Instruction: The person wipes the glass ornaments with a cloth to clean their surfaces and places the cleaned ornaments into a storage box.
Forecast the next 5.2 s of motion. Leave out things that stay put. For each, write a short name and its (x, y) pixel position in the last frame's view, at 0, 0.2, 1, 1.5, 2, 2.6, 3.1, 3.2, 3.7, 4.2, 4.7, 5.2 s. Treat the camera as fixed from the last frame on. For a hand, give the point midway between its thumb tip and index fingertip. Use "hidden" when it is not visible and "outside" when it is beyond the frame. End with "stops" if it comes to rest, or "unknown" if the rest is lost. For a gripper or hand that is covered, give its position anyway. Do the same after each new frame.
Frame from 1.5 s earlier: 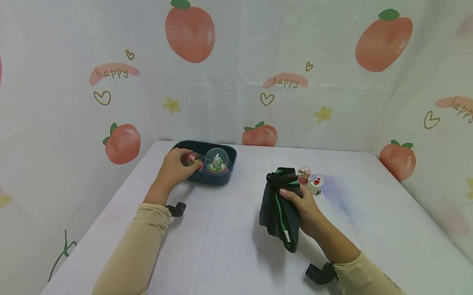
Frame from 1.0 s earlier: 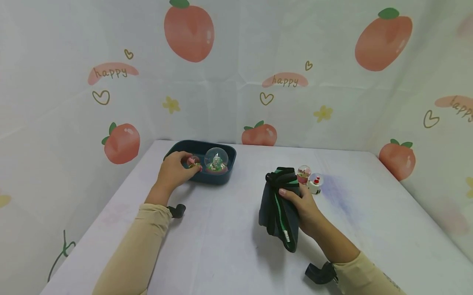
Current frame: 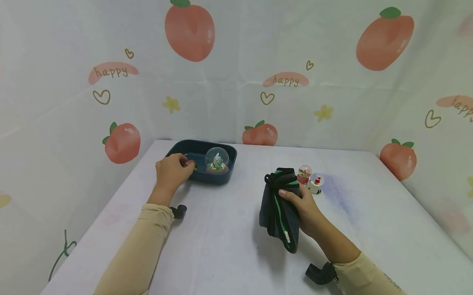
dark cloth with green trim: (280, 208) (280, 208) (280, 208) (281, 207) (285, 204) (298, 194) (319, 183) (322, 181) (346, 173) (357, 171) stops
left hand: (186, 164) (187, 165) (191, 156) (199, 153) (207, 155) (220, 158) (235, 164) (238, 165) (250, 174) (263, 180) (282, 186) (298, 189)
right hand: (279, 188) (279, 188) (279, 188) (280, 187) (284, 184) (300, 175) (325, 163) (329, 162) (355, 153) (368, 154) stops

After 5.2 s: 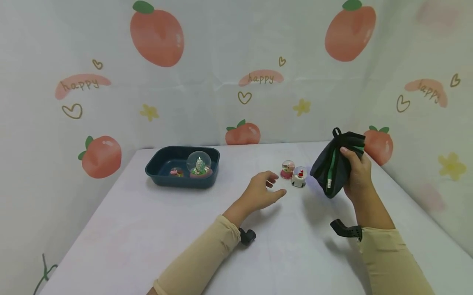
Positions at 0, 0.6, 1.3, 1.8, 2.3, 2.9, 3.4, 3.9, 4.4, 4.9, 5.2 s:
dark cloth with green trim: (336, 163) (334, 163) (337, 163) (337, 163) (336, 163) (332, 164) (322, 168) (299, 175) (286, 183) (282, 188) (280, 190)
white-based snow globe with red figure: (299, 177) (299, 177) (300, 176) (299, 176) (300, 176) (295, 177) (272, 176) (262, 177) (257, 178) (261, 183) (263, 184)
left hand: (281, 185) (292, 184) (297, 181) (299, 181) (299, 180) (294, 182) (273, 184) (262, 185) (256, 186) (259, 188) (262, 186)
right hand: (343, 144) (342, 143) (346, 142) (347, 142) (344, 143) (339, 146) (327, 149) (304, 157) (288, 166) (281, 171) (278, 174)

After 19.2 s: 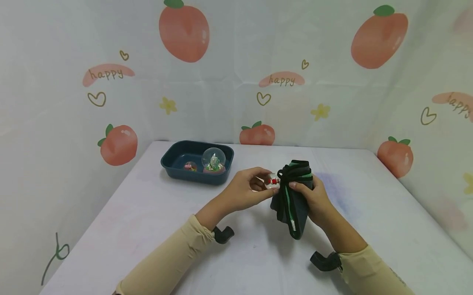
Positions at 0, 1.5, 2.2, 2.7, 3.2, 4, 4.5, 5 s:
dark cloth with green trim: (292, 197) (292, 200) (292, 200) (291, 200) (291, 200) (291, 200) (297, 197) (317, 185)
white-based snow globe with red figure: (273, 182) (249, 156) (191, 141) (174, 152) (175, 159) stops
left hand: (274, 185) (244, 153) (185, 135) (170, 146) (172, 154) (172, 159) (175, 152) (199, 136)
right hand: (290, 180) (290, 181) (289, 181) (288, 182) (288, 182) (289, 181) (295, 178) (319, 165)

